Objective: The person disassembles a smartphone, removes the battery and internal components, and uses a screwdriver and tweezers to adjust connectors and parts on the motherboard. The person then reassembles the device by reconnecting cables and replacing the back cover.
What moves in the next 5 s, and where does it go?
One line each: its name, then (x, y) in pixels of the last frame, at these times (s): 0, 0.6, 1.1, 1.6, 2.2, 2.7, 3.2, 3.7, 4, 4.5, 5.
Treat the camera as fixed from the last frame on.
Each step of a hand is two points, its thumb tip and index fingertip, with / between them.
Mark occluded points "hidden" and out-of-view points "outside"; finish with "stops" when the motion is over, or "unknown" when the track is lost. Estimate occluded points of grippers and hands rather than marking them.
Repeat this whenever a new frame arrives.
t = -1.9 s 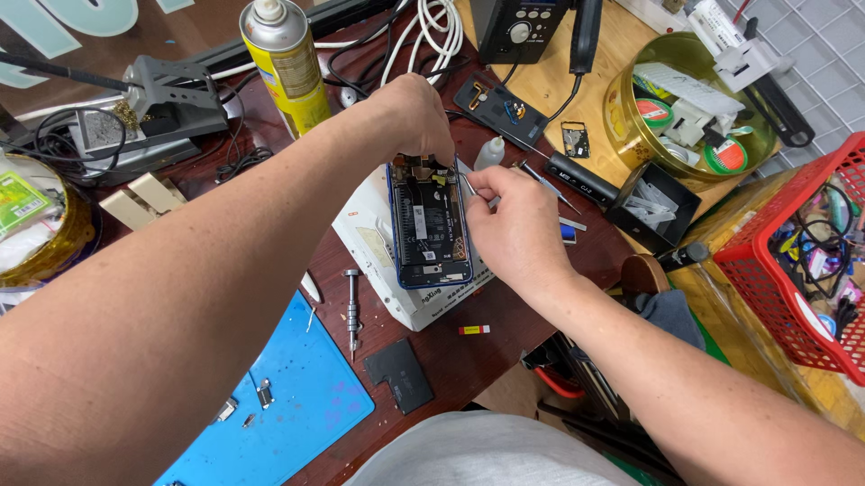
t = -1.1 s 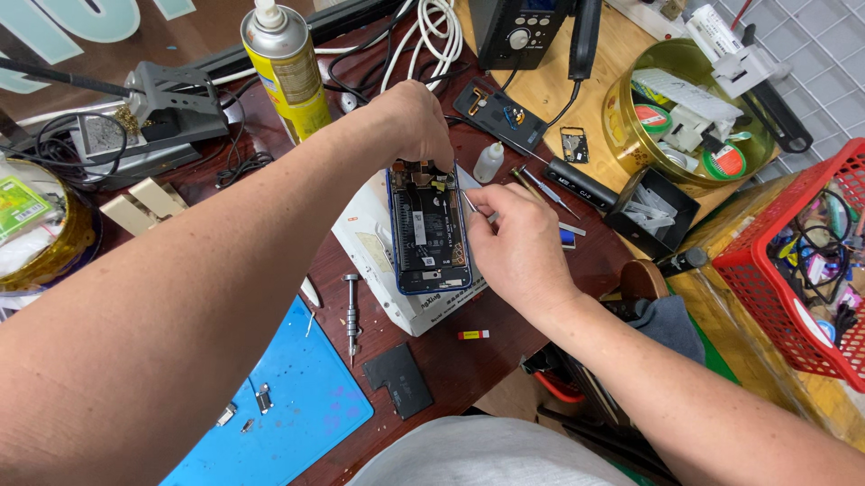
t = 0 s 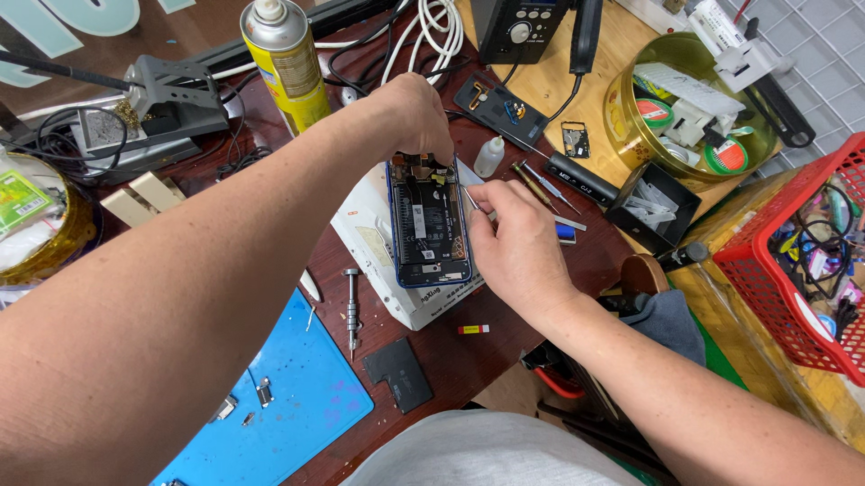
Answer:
slim metal tweezers: (470, 200) (465, 204) (507, 186) (519, 278) stops
small SIM card tray: hidden hidden hidden hidden hidden hidden (448, 154) (470, 141) (480, 152) (487, 161) (490, 151)
left hand: (444, 163)/(436, 147) (444, 168)/(432, 150) (446, 163)/(439, 137) (313, 172)/(309, 171) (465, 226)/(389, 170) (451, 209)/(384, 162) (434, 184)/(370, 147) (446, 217)/(398, 166) (466, 232)/(407, 180) (470, 243)/(403, 180) (476, 242)/(402, 187)
right hand: (472, 211)/(470, 197) (470, 217)/(461, 199) (511, 202)/(513, 179) (502, 240)/(499, 237) (445, 156)/(439, 138) (444, 163)/(442, 147) (453, 168)/(449, 151) (461, 152)/(467, 138) (478, 154)/(486, 138) (486, 164)/(494, 149) (490, 151)/(500, 137)

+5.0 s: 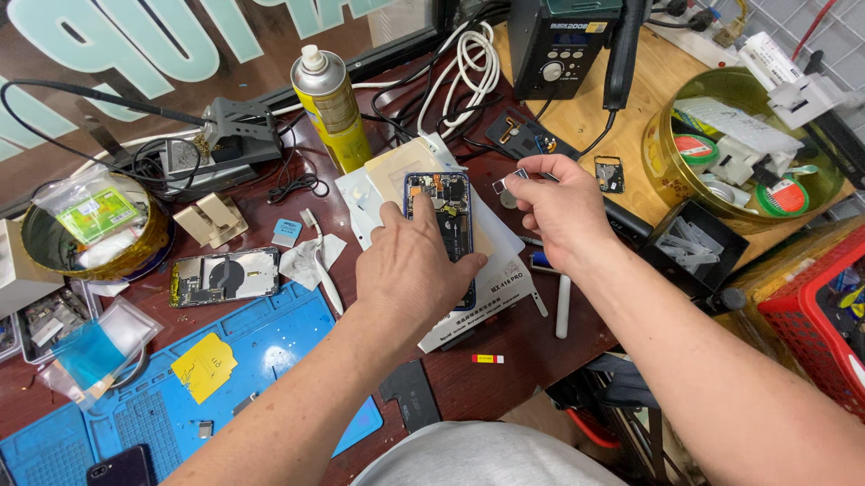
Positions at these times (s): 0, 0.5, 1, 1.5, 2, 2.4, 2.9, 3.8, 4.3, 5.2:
blue smartphone with back cover removed: (449, 235) (455, 222) (461, 211) (466, 211) (455, 220) (452, 219) (452, 219) (441, 218) (454, 219) (460, 218)
small SIM card tray: (508, 181) (498, 184) (495, 182) (501, 181) (484, 174) (480, 174) (481, 174) (468, 157) (481, 157) (481, 172)
left hand: (485, 267)/(420, 212) (484, 269)/(419, 186) (491, 263)/(420, 184) (478, 256)/(433, 194) (478, 245)/(432, 179) (474, 244)/(426, 174) (475, 241)/(428, 172) (458, 238)/(417, 170) (480, 247)/(426, 174) (479, 251)/(434, 189)
right hand: (508, 181)/(520, 167) (495, 185)/(507, 169) (495, 179)/(505, 167) (503, 179)/(513, 169) (486, 174)/(498, 165) (482, 173)/(495, 164) (483, 173)/(496, 163) (474, 156)/(486, 147) (469, 165)/(491, 149) (477, 174)/(490, 163)

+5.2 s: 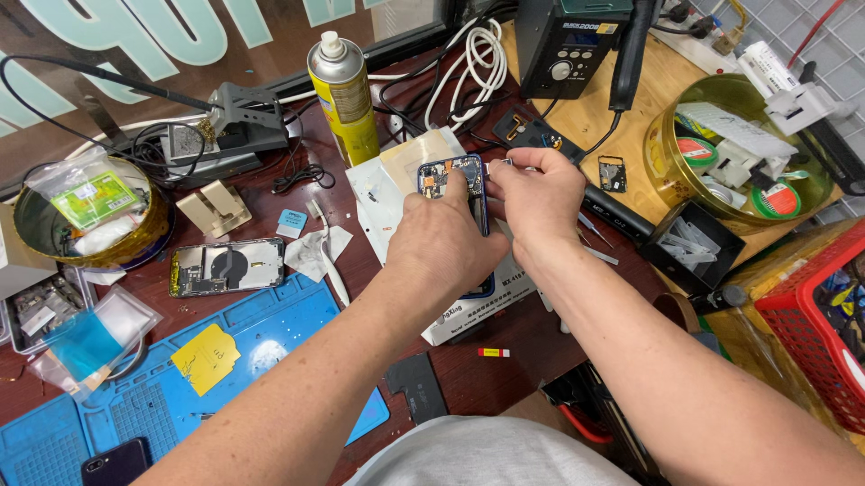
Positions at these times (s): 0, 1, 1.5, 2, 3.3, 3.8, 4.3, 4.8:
left hand: (496, 242)/(450, 179) (502, 244)/(454, 183) (501, 244)/(457, 184) (503, 242)/(457, 183) (503, 239)/(467, 176) (504, 240)/(469, 172) (507, 246)/(464, 182) (503, 249)/(463, 181)

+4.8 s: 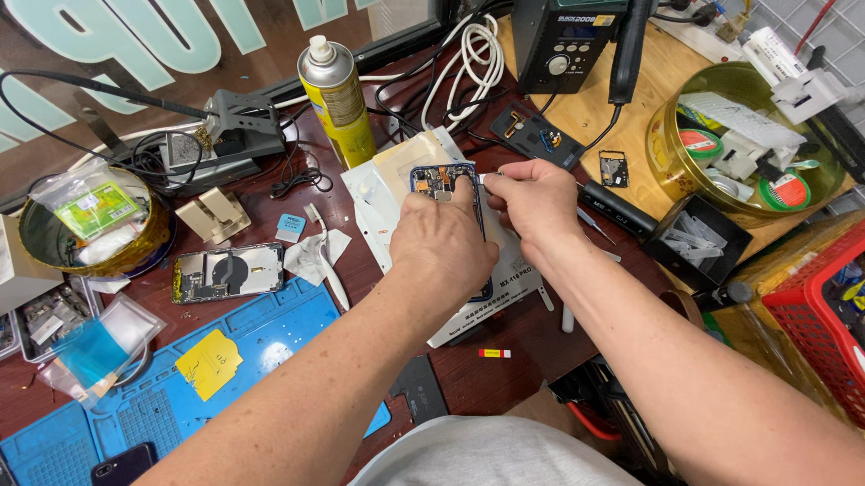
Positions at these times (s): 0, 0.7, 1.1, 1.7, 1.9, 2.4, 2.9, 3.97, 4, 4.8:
blue smartphone with back cover removed: (466, 216) (425, 229) (372, 233) (366, 230) (369, 230) (368, 228) (372, 221) stops
small SIM card tray: (487, 178) (502, 119) (447, 151) (430, 160) (433, 162) (426, 164) (431, 159) (434, 172) stops
left hand: (499, 251)/(457, 183) (461, 202)/(438, 158) (364, 220)/(422, 203) (352, 207)/(419, 207) (354, 207)/(420, 207) (351, 207)/(417, 204) (385, 186)/(402, 225) stops
right hand: (488, 176)/(498, 172) (507, 121)/(516, 106) (457, 142)/(453, 125) (435, 157)/(427, 141) (436, 159)/(427, 141) (432, 161)/(427, 146) (434, 156)/(428, 135) (440, 176)/(433, 172) (440, 176)/(434, 172) (444, 172)/(441, 176)

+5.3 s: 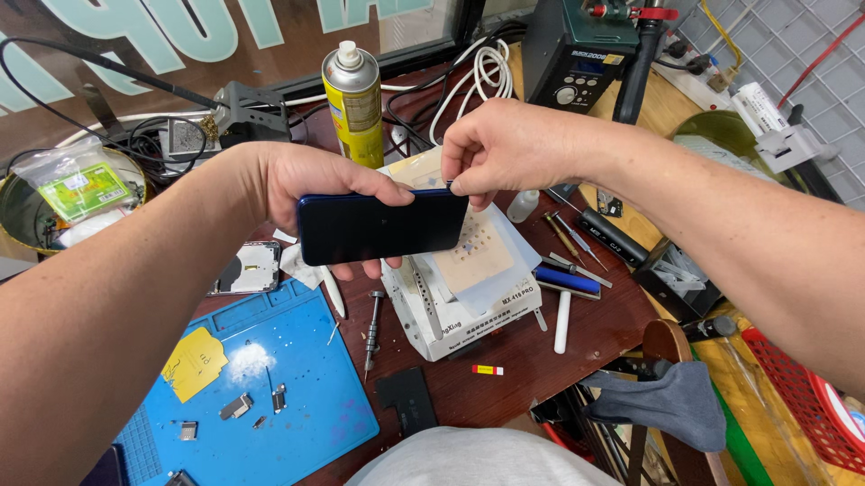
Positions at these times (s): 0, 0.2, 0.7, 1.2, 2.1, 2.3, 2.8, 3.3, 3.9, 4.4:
blue smartphone with back cover removed: (383, 227) (383, 226) (381, 226) (381, 226) (378, 230) (380, 233) (385, 252) (398, 256) stops
left hand: (405, 198)/(409, 238) (403, 196)/(410, 238) (403, 196)/(410, 239) (403, 194)/(410, 239) (404, 201)/(413, 240) (404, 206)/(408, 241) (412, 239)/(443, 230) (427, 259)/(457, 239) (432, 258)/(452, 241) (425, 249)/(451, 232)
right hand: (458, 187)/(456, 186) (454, 183)/(448, 182) (456, 181)/(442, 174) (454, 181)/(444, 170) (466, 201)/(459, 182) (469, 203)/(460, 189) (473, 213)/(457, 209) (470, 226)/(463, 220) (476, 234)/(446, 192) (471, 224)/(441, 196)

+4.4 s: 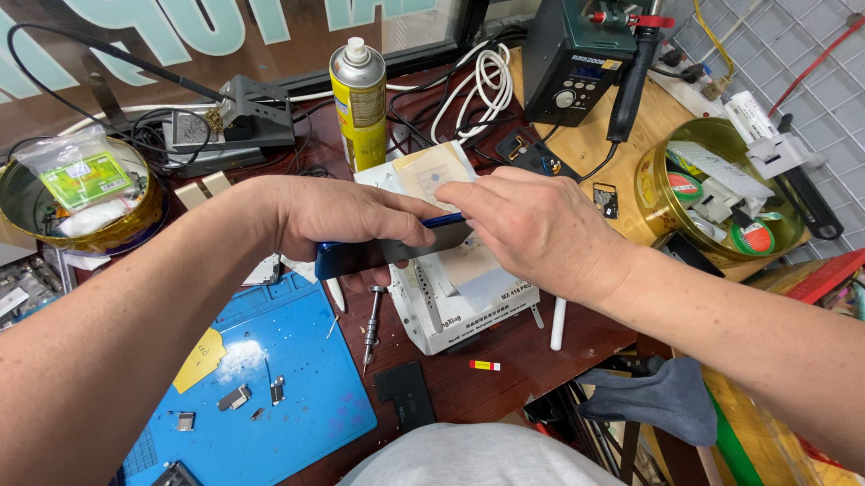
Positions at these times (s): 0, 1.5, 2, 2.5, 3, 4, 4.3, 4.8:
blue smartphone with back cover removed: (396, 250) (474, 212) (467, 240) (480, 203) (524, 198) (308, 218) (315, 214) (368, 203)
translucent sheet with beige patch: (435, 189) (435, 189) (435, 189) (435, 189) (435, 189) (461, 226) (468, 222) (432, 225)
left hand: (431, 244)/(455, 229) (497, 252)/(486, 178) (492, 268)/(473, 209) (504, 223)/(476, 178) (549, 220)/(518, 175) (333, 224)/(329, 174) (332, 229)/(332, 186) (387, 220)/(380, 174)
right hand: (476, 219)/(448, 192) (526, 177)/(518, 166) (543, 207)/(536, 199) (547, 261)/(541, 258) (546, 129)/(519, 147) (454, 175)/(454, 168) (453, 206)/(466, 181) (493, 193)/(489, 188)

